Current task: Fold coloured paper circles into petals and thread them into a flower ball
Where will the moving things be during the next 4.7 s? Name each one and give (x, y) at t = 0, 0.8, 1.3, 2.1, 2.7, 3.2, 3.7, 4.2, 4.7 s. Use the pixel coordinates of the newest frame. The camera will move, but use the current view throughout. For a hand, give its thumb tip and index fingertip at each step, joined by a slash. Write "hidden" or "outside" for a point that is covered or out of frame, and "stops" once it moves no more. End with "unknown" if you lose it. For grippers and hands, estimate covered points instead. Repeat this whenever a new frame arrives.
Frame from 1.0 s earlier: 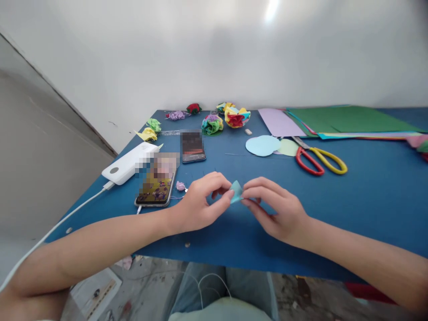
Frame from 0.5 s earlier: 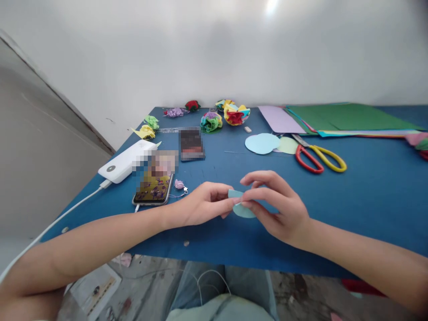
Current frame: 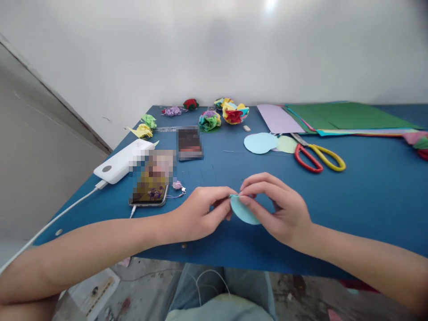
light blue folded paper circle: (243, 210) (241, 208) (243, 213) (239, 188) (243, 195) (241, 196) (237, 198) (234, 201) (233, 201)
left hand: (234, 203)/(239, 212) (231, 207)/(239, 217) (229, 210)/(230, 211) (229, 185)/(225, 198) (229, 194)/(227, 202) (228, 198)/(229, 204) (240, 205)/(232, 214) (239, 206)/(231, 219) (239, 208)/(227, 220)
right hand: (245, 201)/(242, 200) (244, 200)/(240, 199) (246, 204)/(239, 204) (243, 192)/(234, 178) (252, 183)/(236, 181) (241, 191)/(239, 192) (241, 196)/(239, 198) (237, 195)/(238, 201) (236, 201)/(252, 214)

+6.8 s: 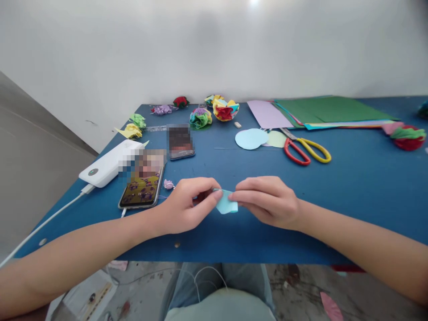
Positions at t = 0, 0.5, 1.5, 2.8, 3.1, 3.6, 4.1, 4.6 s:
light blue folded paper circle: (226, 202) (226, 202) (224, 204) (229, 204) (229, 204) (230, 199) (229, 193) (230, 188)
left hand: (220, 196)/(219, 203) (221, 200)/(226, 204) (221, 200)/(213, 210) (226, 198)/(221, 219) (227, 200)/(222, 218) (224, 196)/(224, 215) (223, 193)/(224, 210) (225, 198)/(225, 206)
right hand: (242, 202)/(228, 200) (233, 195)/(232, 195) (233, 199)/(230, 199) (228, 197)/(228, 200) (224, 199)/(226, 203) (226, 194)/(229, 200) (230, 187)/(241, 204) (227, 196)/(226, 203)

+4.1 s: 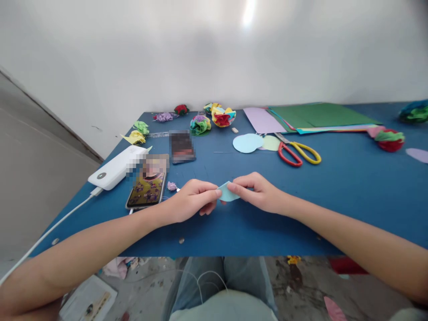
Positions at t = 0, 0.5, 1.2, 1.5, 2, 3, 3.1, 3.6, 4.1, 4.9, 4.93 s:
light blue folded paper circle: (228, 192) (229, 188) (223, 191) (223, 188) (222, 187) (222, 190) (221, 190) (225, 201) (226, 209) (221, 194) (221, 195)
left hand: (222, 192)/(224, 207) (225, 196)/(224, 204) (228, 199)/(225, 206) (225, 192)/(221, 200) (221, 185)/(216, 198) (222, 187)/(214, 200) (222, 187)/(217, 200) (224, 198)/(217, 209) (226, 205)/(215, 215) (227, 194)/(220, 209) (227, 194)/(221, 209)
right hand: (228, 187)/(239, 203) (226, 194)/(226, 201) (228, 194)/(232, 206) (227, 196)/(243, 209) (237, 192)/(228, 190) (237, 192)/(230, 190) (237, 193)/(230, 191) (243, 198)/(233, 196) (243, 207)/(236, 205) (230, 194)/(229, 192) (229, 194)/(229, 195)

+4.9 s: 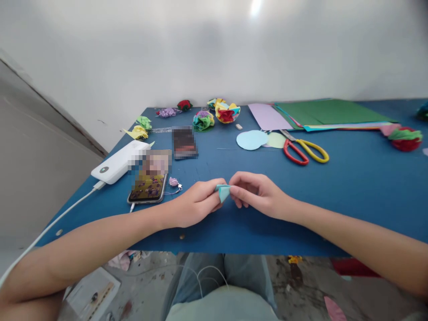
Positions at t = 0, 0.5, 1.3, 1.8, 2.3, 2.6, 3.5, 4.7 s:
left hand: (230, 191)/(222, 205) (229, 196)/(224, 205) (222, 181)/(224, 208) (222, 180)/(218, 199) (228, 189)/(222, 206) (229, 191)/(223, 206) (229, 193)/(225, 208) (227, 200)/(226, 199)
right hand: (232, 190)/(231, 192) (232, 190)/(233, 193) (234, 197)/(229, 190) (238, 191)/(229, 190) (238, 194)/(230, 191) (236, 193)/(231, 192) (230, 186)/(225, 180) (234, 191)/(234, 190)

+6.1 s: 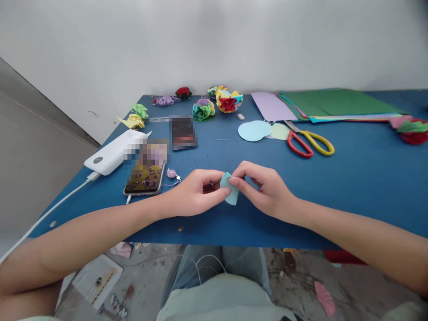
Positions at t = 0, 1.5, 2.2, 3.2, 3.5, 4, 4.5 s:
light blue folded paper circle: (229, 189) (233, 198) (226, 177) (226, 182) (225, 184) (225, 182) (225, 180)
left hand: (232, 191)/(227, 197) (229, 178)/(215, 193) (222, 165)/(213, 184) (226, 179)/(224, 188) (224, 180)/(223, 193) (223, 181)/(221, 193) (227, 187)/(217, 196)
right hand: (232, 181)/(234, 187) (229, 186)/(239, 198) (241, 175)/(232, 168) (234, 184)/(233, 182) (234, 184)/(232, 184) (230, 180)/(231, 177) (232, 179)/(233, 178)

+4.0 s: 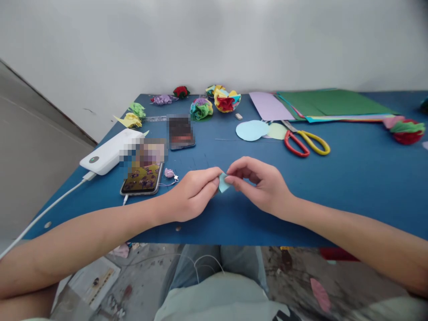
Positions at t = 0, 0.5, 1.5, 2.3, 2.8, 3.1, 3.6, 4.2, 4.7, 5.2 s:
light blue folded paper circle: (223, 182) (223, 179) (226, 176) (228, 173) (227, 173) (228, 178) (227, 178) (227, 185) (226, 185) (226, 175)
left hand: (220, 181)/(219, 193) (225, 186)/(215, 195) (226, 185)/(222, 192) (227, 182)/(223, 194) (228, 183)/(225, 194) (227, 187)/(224, 200) (226, 189)/(217, 204) (226, 195)/(215, 207) (224, 179)/(220, 191) (227, 185)/(219, 200)
right hand: (228, 180)/(229, 176) (230, 179)/(231, 178) (228, 184)/(232, 192) (229, 182)/(232, 194) (230, 183)/(227, 193) (230, 184)/(231, 197) (229, 185)/(234, 200) (226, 188)/(237, 200) (227, 190)/(238, 205) (231, 174)/(241, 188)

